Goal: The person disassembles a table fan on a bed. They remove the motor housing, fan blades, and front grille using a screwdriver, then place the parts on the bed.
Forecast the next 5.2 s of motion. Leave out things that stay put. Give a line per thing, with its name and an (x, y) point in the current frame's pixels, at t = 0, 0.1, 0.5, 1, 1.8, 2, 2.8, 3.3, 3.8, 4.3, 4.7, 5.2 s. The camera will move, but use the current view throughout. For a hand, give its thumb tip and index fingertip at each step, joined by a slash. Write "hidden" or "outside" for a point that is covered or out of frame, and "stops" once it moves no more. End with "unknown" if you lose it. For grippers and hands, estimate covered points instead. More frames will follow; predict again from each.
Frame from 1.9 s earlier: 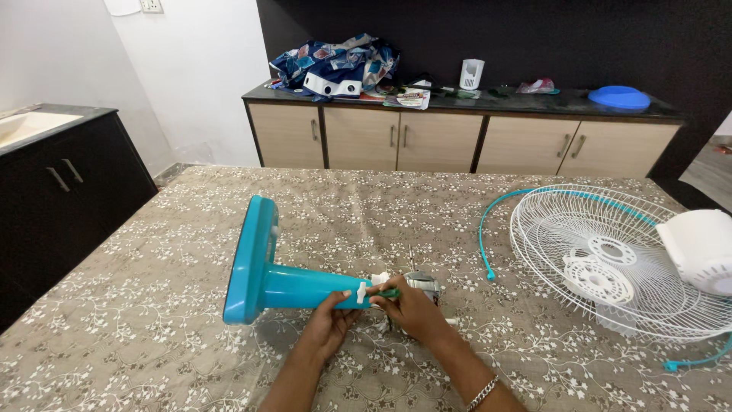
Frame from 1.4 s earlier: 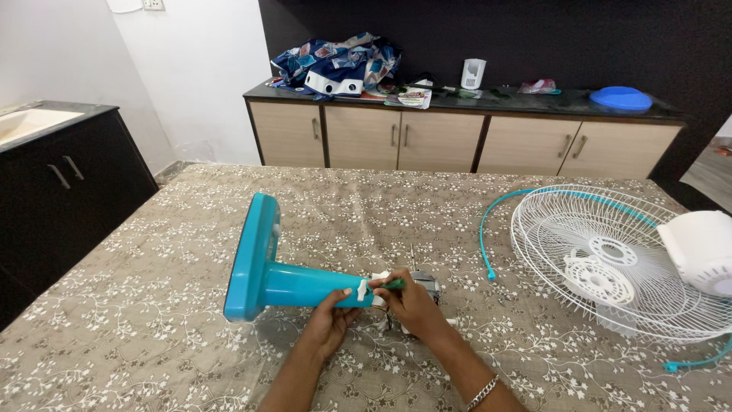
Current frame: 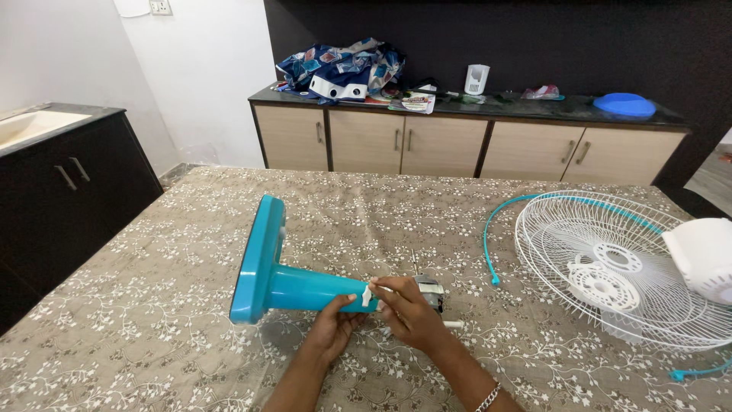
right hand: (382, 307)/(374, 290) (380, 305)/(373, 290) (378, 304)/(372, 282) (377, 301)/(375, 279) (380, 298)/(375, 276) (380, 297)/(378, 269) (384, 294)/(374, 272) (378, 298)/(383, 283) (389, 290)/(378, 274) (383, 295)/(385, 283) (387, 297)/(373, 274) (387, 295)/(377, 281)

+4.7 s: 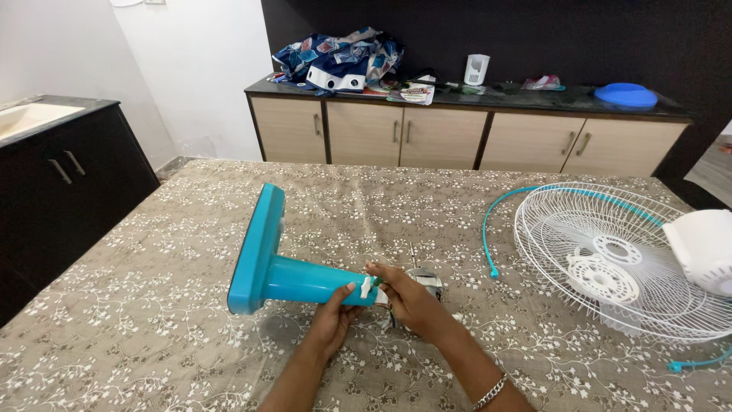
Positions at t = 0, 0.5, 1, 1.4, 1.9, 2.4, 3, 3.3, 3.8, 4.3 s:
green screwdriver: (376, 282) (380, 281) (386, 277) stops
right hand: (387, 289)/(373, 267) (387, 287)/(376, 274) (384, 283)/(388, 267) (388, 281)/(382, 254) (384, 286)/(382, 276) (381, 281)/(381, 261) (385, 284)/(380, 272) (382, 282)/(388, 270) (395, 275)/(383, 252) (392, 284)/(382, 269)

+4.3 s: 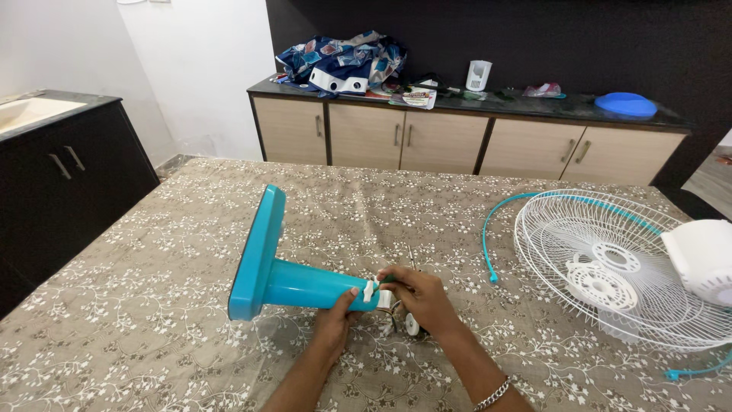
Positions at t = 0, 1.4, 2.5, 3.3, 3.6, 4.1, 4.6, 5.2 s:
teal fan stand with motor: (304, 285) (305, 286) (306, 282) (312, 260) (309, 261) (298, 284) (304, 283) (307, 275)
green screwdriver: (387, 280) (386, 275) (445, 261) (465, 300) (472, 314) stops
left hand: (352, 290)/(349, 285) (350, 291)/(351, 286) (350, 286)/(351, 284) (353, 266)/(352, 268) (352, 264)/(353, 267) (339, 285)/(344, 290) (341, 287)/(345, 296) (338, 280)/(348, 286)
right hand: (393, 288)/(384, 272) (379, 284)/(384, 269) (433, 264)/(443, 246) (424, 288)/(433, 286) (411, 298)/(426, 286) (406, 301)/(410, 286) (410, 288)/(410, 301) (462, 277)/(469, 266)

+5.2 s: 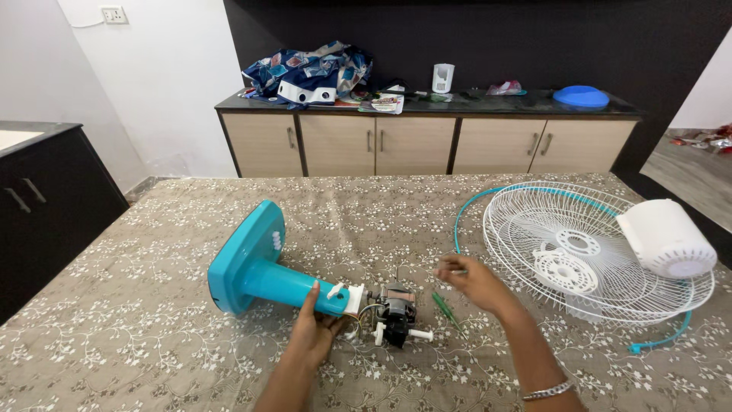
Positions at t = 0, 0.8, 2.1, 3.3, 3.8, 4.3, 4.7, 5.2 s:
teal fan stand with motor: (284, 285) (284, 287) (257, 293) stops
white motor housing: (666, 237) (672, 236) (632, 187) (442, 358) (428, 350) (473, 333) (454, 349) (455, 336)
left hand: (315, 287)/(326, 291) (326, 287)/(343, 284) (293, 294)/(306, 292) (419, 342)/(416, 317) (407, 322)/(402, 305) (367, 355)/(371, 283) (373, 347)/(372, 282) (360, 347)/(372, 283)
right hand: (434, 271)/(441, 260) (642, 258)/outside (619, 222)/(650, 213) (476, 387)/(481, 332) (441, 401)/(459, 327) (501, 348)/(518, 319) (491, 348)/(498, 341) (467, 375)/(489, 316)

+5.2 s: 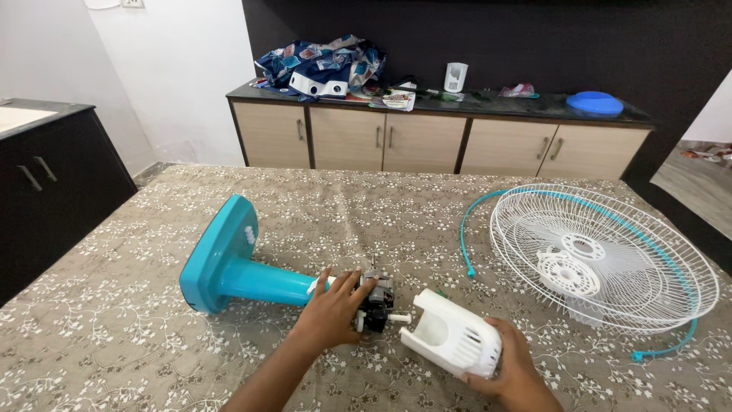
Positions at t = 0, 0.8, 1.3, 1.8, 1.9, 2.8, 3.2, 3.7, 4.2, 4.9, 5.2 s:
teal fan stand with motor: (261, 282) (263, 281) (260, 281) (264, 280) (262, 280) (260, 284) (252, 294) (248, 305) (268, 274) (267, 266) (259, 276)
white motor housing: (453, 336) (424, 334) (536, 291) (648, 252) (638, 250) (650, 271) stops
left hand: (356, 342)/(372, 279) (296, 285)/(302, 286) (301, 277)/(315, 280) (308, 282)/(325, 280) (306, 281)/(324, 283) (306, 285)/(329, 285) (297, 283)/(328, 272) (301, 290)/(314, 281) (321, 283)/(319, 272) (346, 305)/(319, 277) (374, 323)/(361, 266)
right hand: (463, 376)/(488, 318) (433, 392)/(458, 316) (535, 344)/(579, 286) (628, 285)/(698, 259) (624, 287)/(693, 262) (380, 279)/(381, 281) (382, 273)/(374, 278) (390, 260)/(386, 255) (397, 285)/(393, 277) (383, 292)/(380, 278) (382, 301)/(376, 289)

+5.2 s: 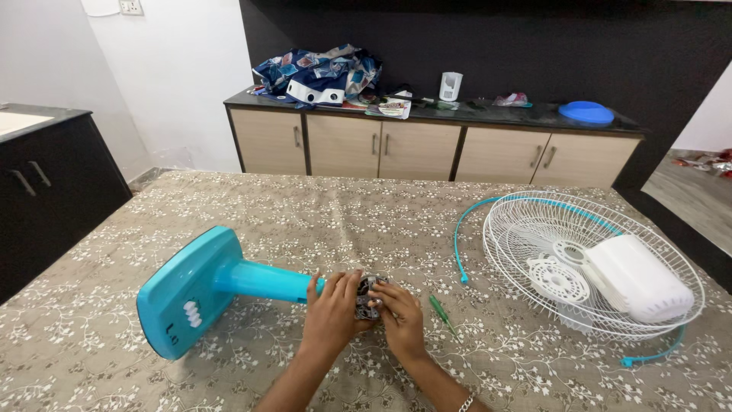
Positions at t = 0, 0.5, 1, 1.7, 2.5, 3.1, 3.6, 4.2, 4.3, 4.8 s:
round white perforated motor cover plate: (558, 280) (558, 280) (558, 280) (558, 280) (553, 271) (553, 266) (407, 257) (366, 303) stops
left hand: (371, 326)/(358, 270) (372, 319)/(354, 274) (371, 324)/(353, 279) (370, 320)/(351, 280) (370, 323)/(348, 283) (370, 324)/(348, 283) (371, 322)/(339, 281) (350, 302)/(334, 274) (356, 308)/(333, 276) (354, 308)/(334, 276)
right hand: (378, 304)/(372, 292) (395, 291)/(393, 288) (546, 261)/(582, 254) (578, 277)/(627, 276) (559, 285)/(588, 278) (557, 268)/(577, 268) (443, 264)/(437, 256) (404, 298)/(399, 282) (404, 298)/(400, 281) (373, 309)/(371, 300)

